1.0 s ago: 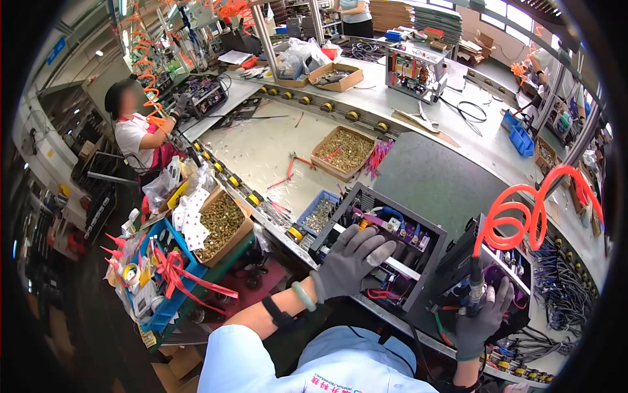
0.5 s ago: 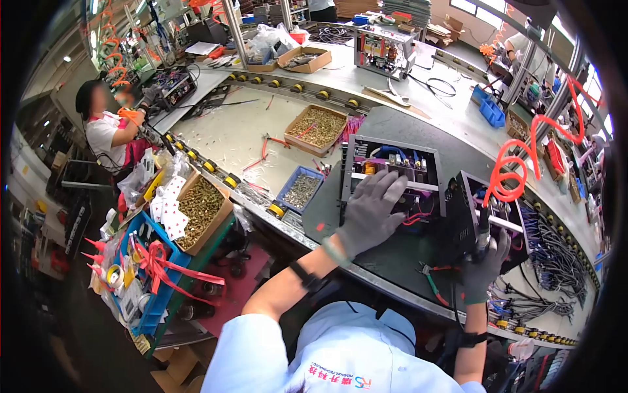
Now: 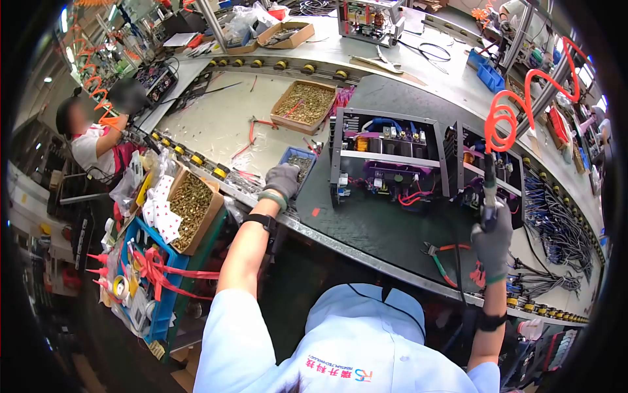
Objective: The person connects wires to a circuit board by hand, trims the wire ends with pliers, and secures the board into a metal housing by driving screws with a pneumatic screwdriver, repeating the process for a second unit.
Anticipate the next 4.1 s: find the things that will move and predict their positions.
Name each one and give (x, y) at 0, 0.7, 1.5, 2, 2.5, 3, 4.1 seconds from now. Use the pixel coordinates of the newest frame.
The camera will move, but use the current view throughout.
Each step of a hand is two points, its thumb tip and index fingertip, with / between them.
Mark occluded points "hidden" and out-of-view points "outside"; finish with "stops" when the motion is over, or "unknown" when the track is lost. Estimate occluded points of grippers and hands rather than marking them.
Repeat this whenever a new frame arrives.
pneumatic screwdriver with orange hose: (489, 204) (455, 255) (470, 148) (462, 155) (465, 113) (368, 60) (376, 67)
left hand: (295, 178)/(294, 173) (284, 162)/(289, 164) (318, 191)/(338, 191) (325, 190)/(343, 189) (321, 162)/(322, 158) (346, 167)/(329, 158) (347, 164)/(331, 159)
right hand: (484, 227)/(493, 204) (423, 255)/(439, 233) (416, 176)/(409, 119) (428, 188)/(426, 125) (412, 126)/(407, 84) (328, 85)/(333, 74) (333, 90)/(337, 76)

